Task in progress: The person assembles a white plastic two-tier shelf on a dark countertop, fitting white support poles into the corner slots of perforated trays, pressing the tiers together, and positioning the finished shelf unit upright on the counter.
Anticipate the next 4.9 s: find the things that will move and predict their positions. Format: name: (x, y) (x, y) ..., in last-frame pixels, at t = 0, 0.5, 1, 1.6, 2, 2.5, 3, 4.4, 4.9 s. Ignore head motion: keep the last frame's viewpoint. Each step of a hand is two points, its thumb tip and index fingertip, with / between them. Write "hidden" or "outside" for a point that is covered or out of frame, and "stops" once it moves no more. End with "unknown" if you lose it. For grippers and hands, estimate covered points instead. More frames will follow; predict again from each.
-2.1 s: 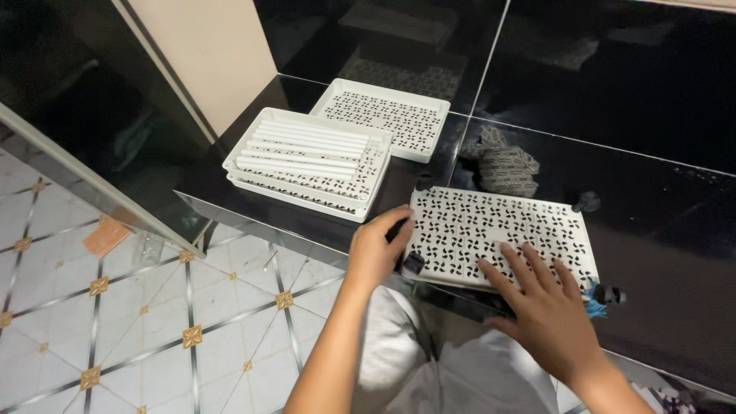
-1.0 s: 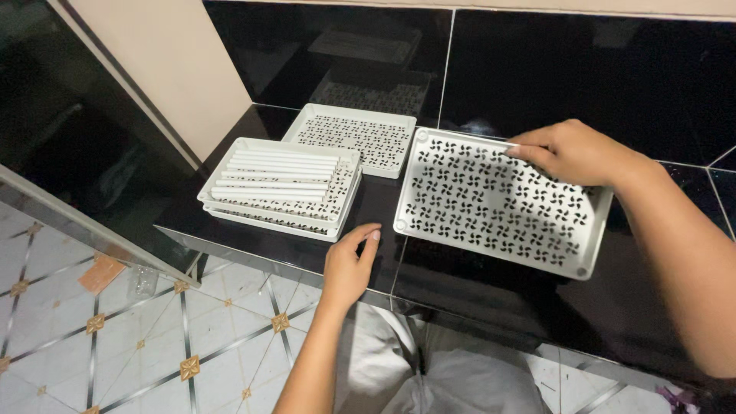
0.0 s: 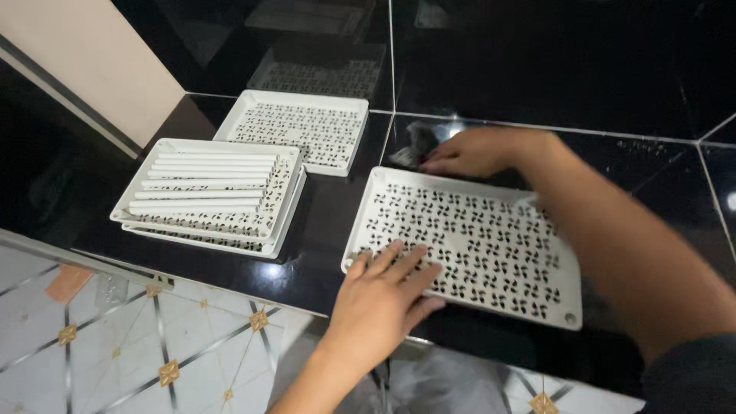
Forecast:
white perforated tray with wheels and blue ribbon: (462, 245) (430, 227) (476, 172) (472, 178) (454, 180) (431, 194) (348, 274) (366, 283) (366, 283)
gray patterned cloth: (419, 145) (639, 172) (594, 248) (597, 232) (601, 231) stops
white plastic pole: hidden hidden hidden hidden hidden hidden hidden (82, 262) outside
left hand: (438, 303)/(437, 267) (408, 284)/(402, 254) (462, 216)/(452, 197) (442, 244)/(434, 198) (263, 313)/(245, 282) (138, 280)/(135, 261) (164, 257)/(167, 241) (81, 285)/(92, 249) outside
right hand: (433, 168)/(436, 161) (630, 202)/(657, 175) (579, 262)/(583, 238) (588, 253)/(604, 247) (530, 269)/(537, 238) (459, 263)/(463, 250) (383, 357)/(383, 338) (423, 368)/(415, 332) (391, 408)/(374, 359)

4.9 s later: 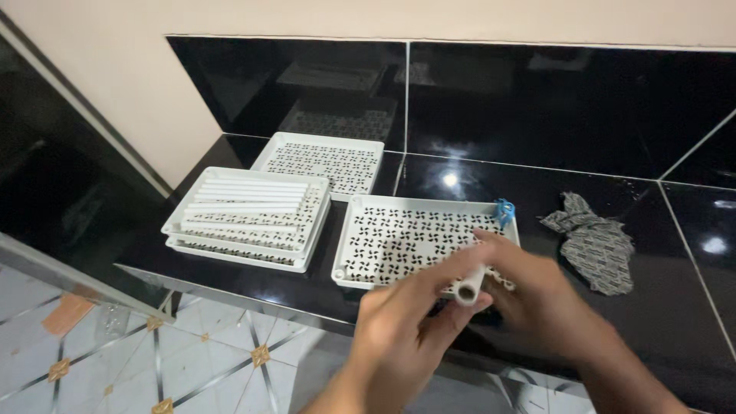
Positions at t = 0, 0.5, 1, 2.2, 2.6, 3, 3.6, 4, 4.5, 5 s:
white plastic pole: (473, 282) (577, 119) (554, 134) (531, 150) (529, 154) (521, 154) (528, 153) (535, 156) stops
white plastic pole: (239, 227) (239, 227) (239, 227) (239, 227) (239, 227) (239, 227) (239, 227) (242, 240) (253, 235) (395, 208)
left hand: (488, 305)/(474, 238) (504, 253)/(486, 212) (497, 256)/(488, 218) (483, 261)/(475, 224) (482, 261)/(473, 225) (472, 260)/(466, 224) (300, 222)/(298, 207) (279, 263)/(275, 247) (284, 255)/(287, 240) (398, 240)/(408, 213)
right hand: (469, 291)/(457, 257) (543, 130)/(548, 148) (526, 139)/(533, 160) (503, 159)/(524, 177) (504, 156)/(504, 176) (496, 167)/(517, 179) (512, 174)/(508, 166) (547, 173)/(559, 159) (576, 169)/(597, 154) (536, 241)/(538, 218)

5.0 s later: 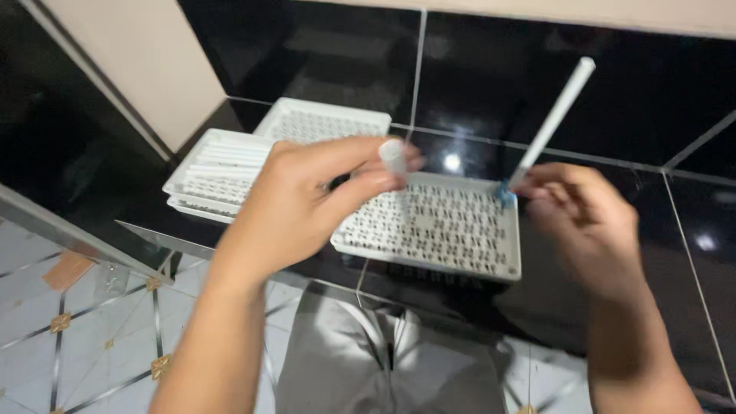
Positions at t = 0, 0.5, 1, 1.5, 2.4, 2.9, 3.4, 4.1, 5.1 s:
white perforated tray with wheels and blue ribbon: (428, 224) (428, 224) (426, 222) (420, 220) (424, 215) (432, 210) (449, 215) (441, 202) (446, 205)
white plastic pole: (397, 173) (622, 199) (584, 224) (553, 221) (558, 218) (570, 200) (582, 129) (521, 94) (521, 94)
left hand: (399, 178)/(411, 154) (515, 268)/(502, 215) (469, 284)/(470, 266) (459, 278)/(464, 260) (467, 270)/(470, 254) (467, 258)/(461, 237) (414, 284)/(408, 271) (306, 185)/(316, 164) (312, 164)/(329, 146)
right hand: (540, 204)/(544, 182) (568, 236)/(578, 235) (540, 226)/(552, 262) (515, 230)/(527, 259) (525, 216)/(522, 248) (533, 216)/(552, 238) (550, 131)/(550, 150) (485, 175)/(509, 144) (509, 171)/(522, 151)

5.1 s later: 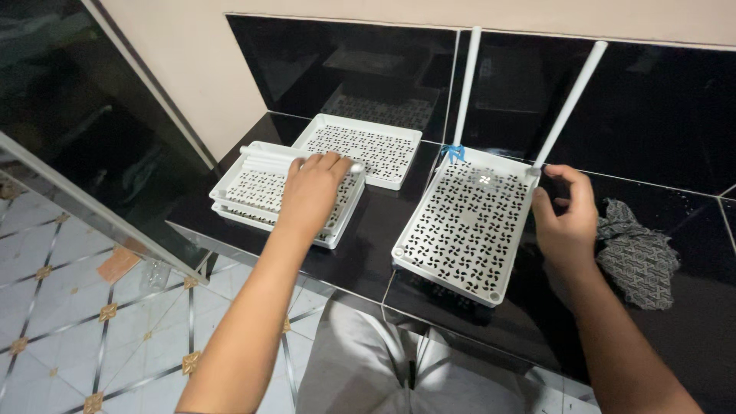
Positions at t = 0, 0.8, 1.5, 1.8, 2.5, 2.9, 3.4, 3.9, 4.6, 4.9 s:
white perforated tray with wheels and blue ribbon: (468, 222) (433, 244) (453, 233) (447, 226) (447, 222) (447, 222) (442, 223) (433, 224) stops
white plastic pole: (301, 159) (509, 266) (555, 255) (535, 251) (528, 249) (530, 258) (500, 261) (501, 248) (500, 244) (538, 244)
white plastic pole: (297, 167) (556, 276) (487, 333) (487, 325) (480, 314) (470, 314) (463, 302) (448, 273) (452, 270) (441, 275)
left hand: (336, 177)/(353, 159) (480, 314)/(478, 219) (426, 320)/(436, 298) (433, 307)/(442, 289) (435, 305)/(443, 285) (425, 305)/(434, 276) (424, 298)/(428, 282) (426, 295)/(429, 286) (429, 295)/(431, 289) (422, 307)/(409, 274)
right hand: (537, 190)/(550, 170) (485, 279)/(476, 268) (520, 250)/(532, 288) (509, 242)/(517, 279) (501, 246)/(508, 275) (501, 252)/(512, 280) (477, 258)/(487, 287) (484, 263)/(503, 285) (479, 244)/(490, 275) (514, 245)/(524, 275)

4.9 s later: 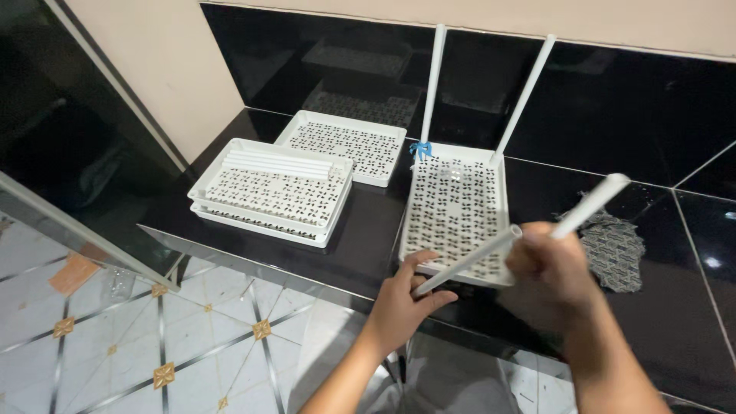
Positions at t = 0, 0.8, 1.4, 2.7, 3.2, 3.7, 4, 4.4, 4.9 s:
white perforated tray with wheels and blue ribbon: (455, 212) (466, 226) (472, 220) (471, 216) (473, 217) (468, 218) (466, 217) (461, 215) (474, 221)
white plastic pole: (563, 228) (552, 247) stops
white plastic pole: (465, 262) (556, 273) (494, 226) (464, 217) (463, 217) (450, 228) (447, 230) (460, 228) (468, 231)
left hand: (448, 294)/(432, 263) (487, 341)/(483, 299) (447, 297)/(441, 259) (438, 296)/(429, 257) (441, 311)/(431, 258) (431, 304)/(426, 270) (429, 300)/(423, 280) stops
right hand: (531, 232)/(541, 259) (521, 293)/(500, 281) (471, 231)/(477, 252) (434, 218)/(438, 250) (435, 219)/(437, 248) (421, 230)/(426, 262) (415, 238)/(424, 267) (424, 236)/(435, 265) (432, 224)/(425, 259)

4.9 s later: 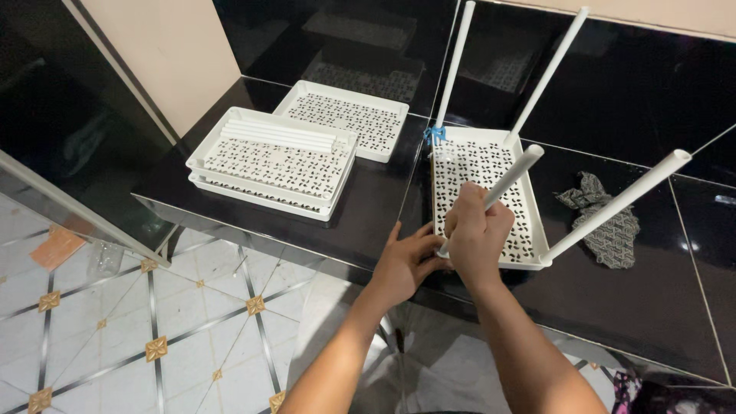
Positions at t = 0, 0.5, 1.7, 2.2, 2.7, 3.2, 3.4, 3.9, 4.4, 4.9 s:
white perforated tray with wheels and blue ribbon: (486, 195) (493, 196) (496, 183) stops
white plastic pole: (489, 201) (487, 196) (484, 167) stops
white perforated tray: (273, 155) (273, 155) (273, 155) (273, 155) (273, 155) (268, 132) (290, 101) (316, 108) stops
white perforated tray: (274, 171) (274, 171) (274, 171) (274, 171) (274, 171) (262, 174) (259, 170) (266, 185) (245, 211) (280, 167)
left hand: (449, 265)/(445, 249) (455, 260)/(457, 233) (423, 238)/(422, 219) (346, 218)/(321, 205) (333, 230)/(314, 207) (316, 227)/(293, 206) (311, 228)/(284, 208) (295, 242)/(272, 236) (273, 273)/(254, 268) (293, 288)/(262, 279)
right hand: (469, 187)/(460, 222) (475, 186)/(469, 211) (474, 243)/(479, 226) (445, 260)/(442, 244) (319, 208)/(319, 185) (309, 171)/(312, 167) (320, 144)/(324, 143) (349, 137)/(352, 133) (339, 151)/(345, 134) (361, 261)/(352, 206)

